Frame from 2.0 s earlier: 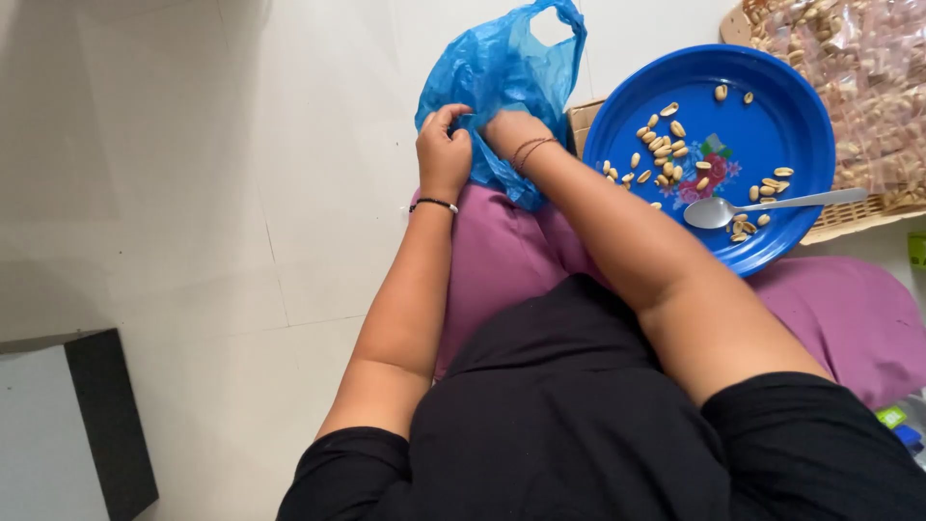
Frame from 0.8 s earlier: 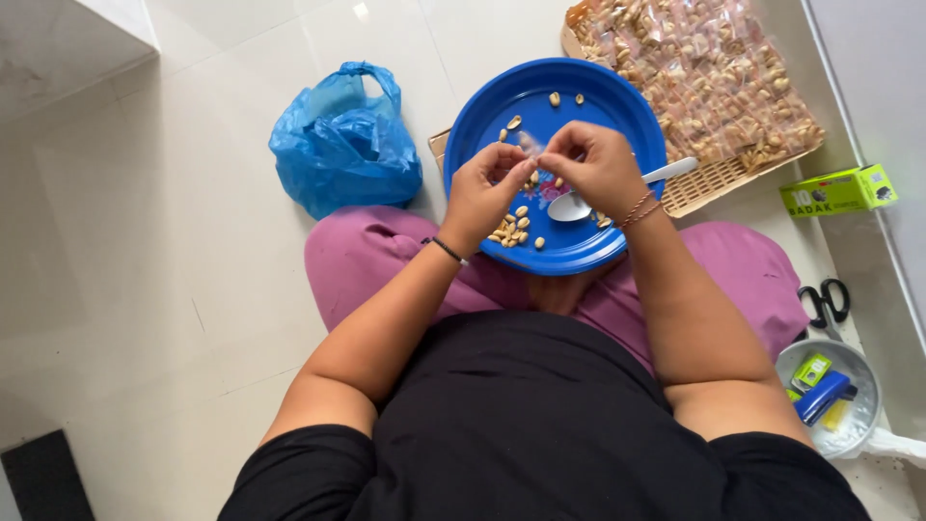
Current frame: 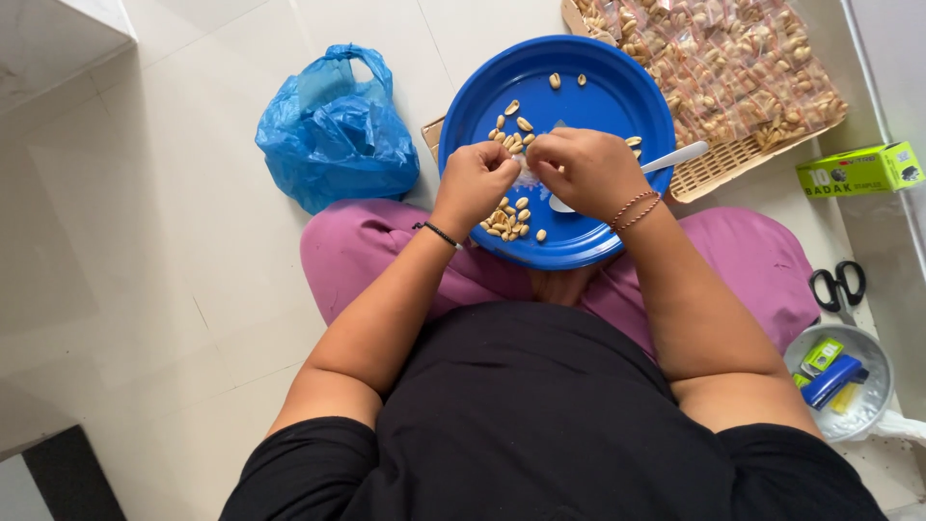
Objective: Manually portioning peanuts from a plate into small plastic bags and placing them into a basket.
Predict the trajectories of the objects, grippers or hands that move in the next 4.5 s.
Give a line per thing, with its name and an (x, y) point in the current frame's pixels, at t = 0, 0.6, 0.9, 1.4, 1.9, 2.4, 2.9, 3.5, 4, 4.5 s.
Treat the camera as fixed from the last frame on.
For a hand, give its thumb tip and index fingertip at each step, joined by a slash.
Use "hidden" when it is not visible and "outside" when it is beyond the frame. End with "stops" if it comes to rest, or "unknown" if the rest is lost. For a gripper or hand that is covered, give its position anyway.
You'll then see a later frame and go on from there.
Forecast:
small clear plastic pouch: (525, 169) (515, 179) (510, 172) (507, 176) (482, 156) (476, 153) (466, 154) (462, 154) (497, 163) (492, 164)
metal spoon: (642, 169) (642, 169) (642, 169) (642, 169) (625, 171) (627, 121) (600, 75) (637, 143) (588, 157) (591, 123)
left hand: (510, 165)/(514, 173) (533, 207)/(534, 159) (542, 171)/(531, 171) (523, 179)/(518, 170) (519, 169)/(500, 149) (508, 154)/(494, 137) (508, 162)/(483, 144) (494, 144)/(481, 148) (533, 160)/(513, 162) (524, 155)/(497, 164)
right hand: (541, 161)/(535, 165) (530, 174)/(533, 177) (532, 171)/(521, 176) (533, 175)/(512, 181) (677, 150)/(689, 144) (690, 78)/(682, 86) (655, 73)/(644, 68) (693, 91)/(676, 100) (623, 103)/(613, 116) (659, 79)/(642, 92)

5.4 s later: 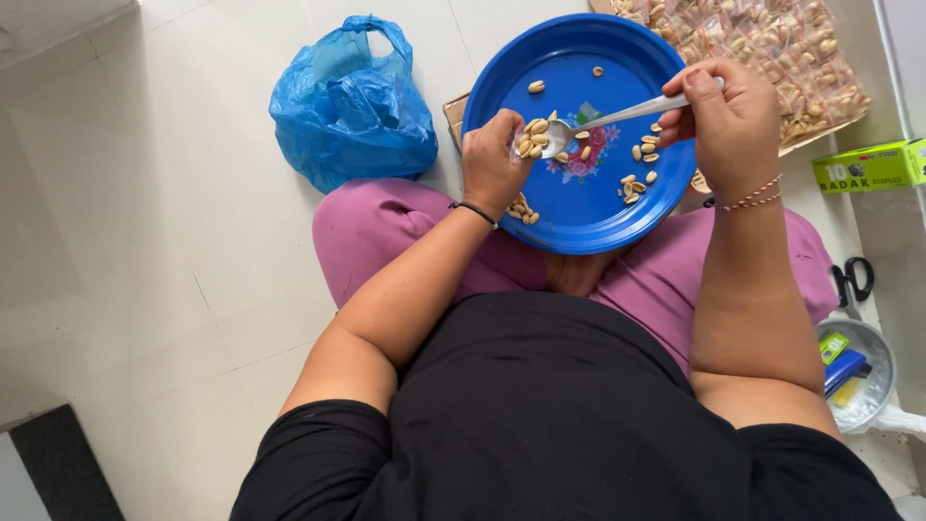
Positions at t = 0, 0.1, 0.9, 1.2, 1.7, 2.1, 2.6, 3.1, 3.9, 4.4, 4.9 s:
small clear plastic pouch: (518, 145) (518, 144) (531, 145) (526, 148) (533, 154) (532, 153) (501, 133) (501, 133) (509, 130) (524, 143) (519, 138)
metal spoon: (619, 116) (620, 119) (650, 111) (649, 111) (581, 149) (586, 153) (630, 76) (665, 82) (598, 152) (601, 133) (660, 108)
left hand: (531, 141)/(523, 137) (525, 129)/(521, 132) (554, 149)/(540, 136) (544, 148)/(532, 139) (555, 158)/(539, 145) (550, 159)/(538, 142) (536, 125)/(516, 123) (535, 125)/(519, 124) (541, 125)/(527, 126) (556, 140)/(542, 135) (543, 139)/(524, 134)
right hand: (696, 74)/(676, 86) (693, 79)/(675, 94) (739, 68)/(720, 78) (742, 66)/(721, 78) (577, 145)/(578, 146) (597, 152)/(591, 148) (662, 74)/(648, 69) (699, 63)/(683, 72) (623, 121)/(609, 133) (626, 107)/(608, 119) (702, 80)/(681, 87)

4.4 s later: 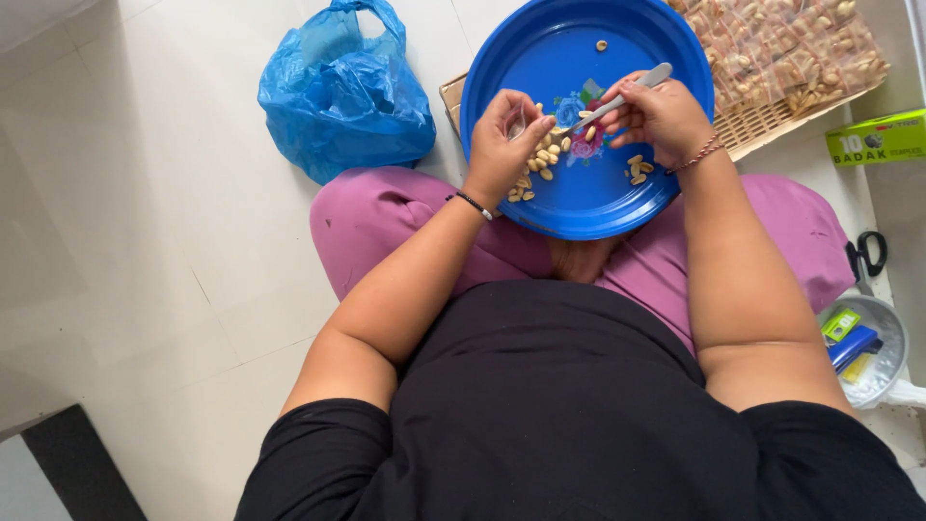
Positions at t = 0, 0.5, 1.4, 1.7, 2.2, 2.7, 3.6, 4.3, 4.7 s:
small clear plastic pouch: (518, 126) (513, 121) (496, 108) (494, 110) (492, 112) (498, 115) (500, 121) stops
metal spoon: (599, 111) (660, 82) (687, 58) (685, 54) (694, 80) (623, 142) (621, 146) (614, 145) (594, 147)
left hand: (551, 122)/(536, 117) (538, 121)/(518, 117) (523, 102)/(506, 105) (524, 99)/(509, 104) (522, 100)/(513, 106) (528, 107)/(518, 109) (532, 109)/(518, 114) (541, 122)/(525, 116) (537, 120)/(521, 115)
right hand: (624, 82)/(606, 96) (704, 50)/(682, 58) (733, 27)/(715, 36) (721, 25)/(702, 39) (738, 37)/(716, 51) (641, 114)/(646, 115) (567, 148)/(575, 141) (622, 88)/(648, 71) (622, 83)/(631, 73)

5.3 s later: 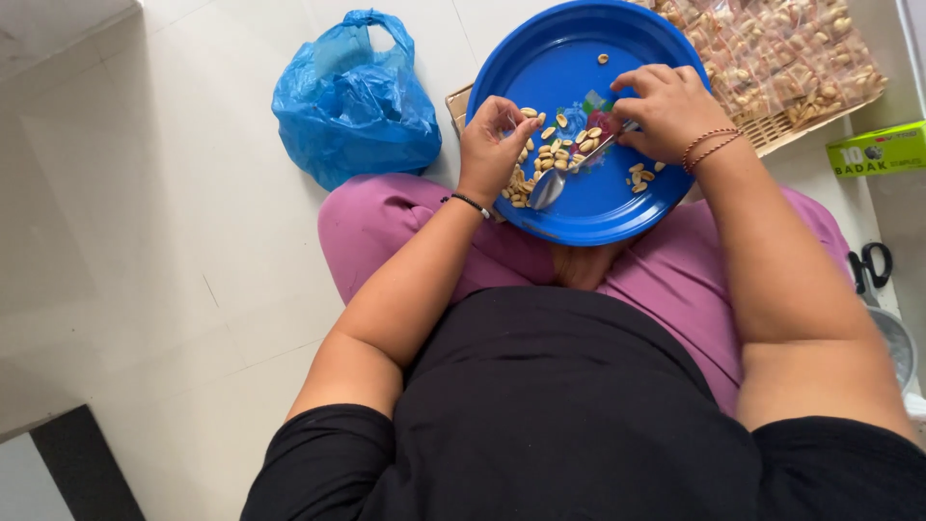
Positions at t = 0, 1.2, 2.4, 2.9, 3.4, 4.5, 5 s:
small clear plastic pouch: (505, 127) (538, 145) (549, 146) (550, 152) (553, 149) (516, 130) (497, 120)
metal spoon: (587, 158) (590, 186) (644, 128) (611, 136) (631, 132) (741, 94) (665, 78)
left hand: (539, 123)/(522, 121) (570, 140)/(552, 138) (551, 150)/(555, 132) (562, 158)/(557, 137) (565, 155)/(558, 136) (549, 124)/(537, 112) (531, 111)/(518, 113)
right hand: (622, 138)/(623, 124) (627, 198)/(616, 187) (693, 94)/(674, 110) (643, 101)/(634, 117) (670, 103)/(661, 120) (796, 80)/(779, 80) (722, 76)/(705, 75)

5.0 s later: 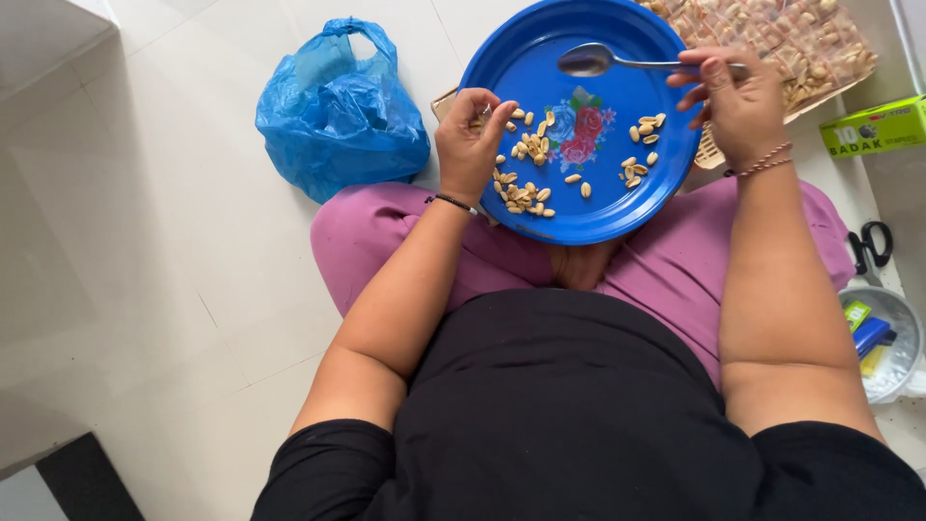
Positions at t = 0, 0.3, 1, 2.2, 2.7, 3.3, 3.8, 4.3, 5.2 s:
small clear plastic pouch: (479, 117) (477, 112) (516, 128) (529, 143) (531, 139) (522, 137) (515, 138) (557, 133) (567, 123)
metal spoon: (648, 64) (591, 121) (592, 130) (581, 136) (586, 136) (689, 81) (645, 115) (687, 121) (687, 121)
left hand: (513, 106)/(500, 109) (508, 101)/(497, 101) (542, 119)/(535, 123) (548, 140)/(528, 130) (541, 143)/(534, 122) (551, 142)/(533, 117) (514, 137)/(538, 86) (548, 120)/(591, 79) (576, 139)/(580, 130)
right hand: (706, 59)/(688, 59) (642, 100)/(626, 103) (628, 89)/(611, 106) (610, 111)/(605, 129) (616, 116)/(615, 126) (770, 39)/(747, 48) (706, 99)/(703, 100) (569, 133)/(572, 126) (582, 134)/(590, 127)

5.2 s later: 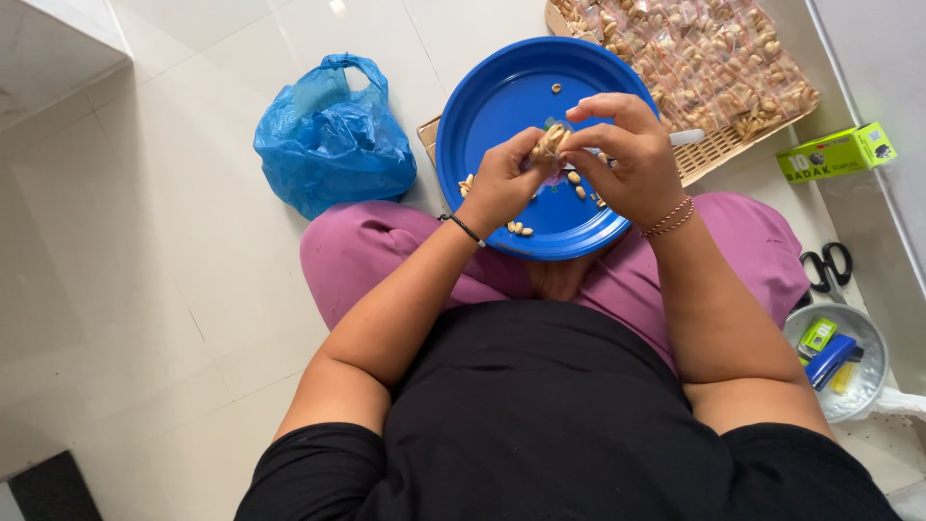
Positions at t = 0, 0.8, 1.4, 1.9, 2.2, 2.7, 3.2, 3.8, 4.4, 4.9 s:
blue plastic carrier bag: (334, 140) (334, 140) (334, 140) (334, 140) (334, 140) (334, 140) (334, 140) (334, 140) (346, 113) (341, 119)
small clear plastic pouch: (548, 148) (534, 162) (530, 170) (537, 164) (537, 160) (687, 116) (797, 143) (764, 131) stops
left hand: (557, 162)/(560, 153) (559, 170)/(559, 155) (547, 175)/(554, 167) (540, 150)/(544, 145) (548, 164)/(544, 145) (529, 145)/(530, 118) (504, 119)/(506, 111) (321, 144)/(240, 113) (264, 131)/(218, 91) (264, 139)/(225, 104)
right hand: (561, 155)/(568, 149) (543, 170)/(542, 167) (540, 174)/(532, 173) (550, 157)/(549, 157) (547, 160)/(549, 161) (726, 110)/(734, 111) (816, 147)/(818, 147) (801, 119)/(826, 99) (825, 121)/(803, 134) (811, 125)/(796, 127)

